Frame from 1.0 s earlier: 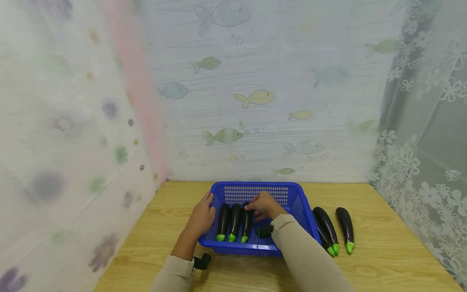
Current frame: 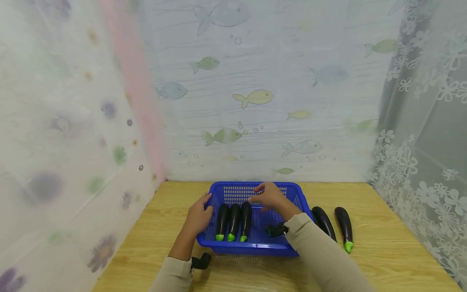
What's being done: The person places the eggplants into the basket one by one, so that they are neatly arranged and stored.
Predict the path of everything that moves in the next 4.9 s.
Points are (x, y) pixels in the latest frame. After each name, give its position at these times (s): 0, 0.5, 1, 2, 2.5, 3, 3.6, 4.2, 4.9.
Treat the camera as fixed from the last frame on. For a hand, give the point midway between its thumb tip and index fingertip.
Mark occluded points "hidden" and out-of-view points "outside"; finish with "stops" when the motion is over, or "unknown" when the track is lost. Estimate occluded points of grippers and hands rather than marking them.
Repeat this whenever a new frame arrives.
right hand: (250, 196) (260, 192) (275, 190) (306, 194) (324, 199) (339, 203) (342, 210) (340, 211) (339, 201)

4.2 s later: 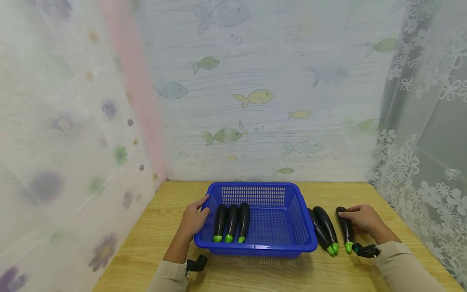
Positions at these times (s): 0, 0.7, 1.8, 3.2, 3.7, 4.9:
dark purple eggplant: (346, 228) (344, 219) (324, 198) (285, 203) (276, 207) (262, 218)
right hand: (341, 211) (339, 201) (321, 181) (282, 187) (273, 190) (258, 202)

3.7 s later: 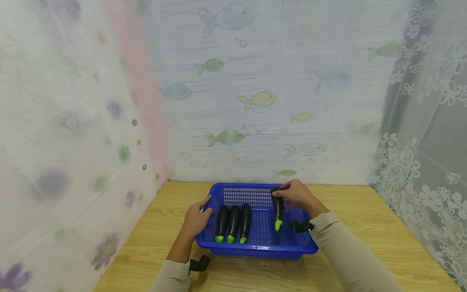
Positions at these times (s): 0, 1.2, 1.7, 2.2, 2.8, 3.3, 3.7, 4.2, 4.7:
dark purple eggplant: (278, 208) (264, 219) (261, 224) stops
right hand: (275, 191) (260, 204) (257, 209) (256, 210) (257, 206) (261, 196) (267, 191) (284, 189) (307, 193)

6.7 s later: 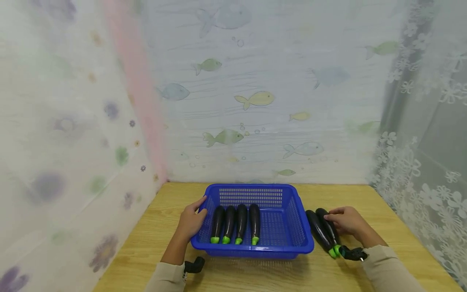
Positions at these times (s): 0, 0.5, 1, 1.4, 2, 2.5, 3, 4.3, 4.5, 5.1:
dark purple eggplant: (329, 230) (329, 224) (325, 215) (317, 206) (301, 199) (286, 200) (276, 206) (264, 221) stops
right hand: (324, 214) (326, 207) (322, 198) (315, 190) (299, 184) (285, 185) (274, 190) (265, 207) stops

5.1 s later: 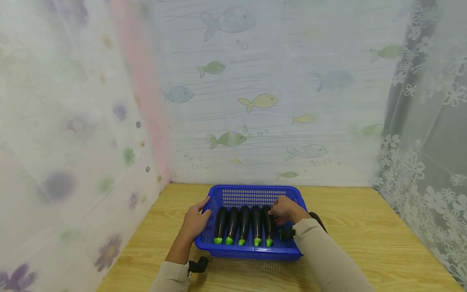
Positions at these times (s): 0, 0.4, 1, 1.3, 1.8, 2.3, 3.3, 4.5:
dark purple eggplant: (317, 220) (317, 220) (317, 220) (317, 220) (317, 220) (317, 220) (330, 237) (329, 233)
right hand: (268, 213) (268, 211) (268, 200) (273, 193) (289, 189) (309, 195) (318, 213) (317, 215)

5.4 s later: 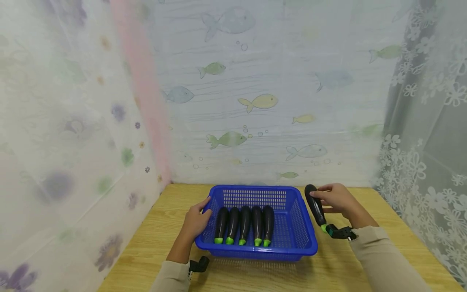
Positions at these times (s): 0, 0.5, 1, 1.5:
dark purple eggplant: (316, 207) (302, 202) (290, 204) (282, 210)
right hand: (313, 191) (299, 187) (287, 190) (279, 196)

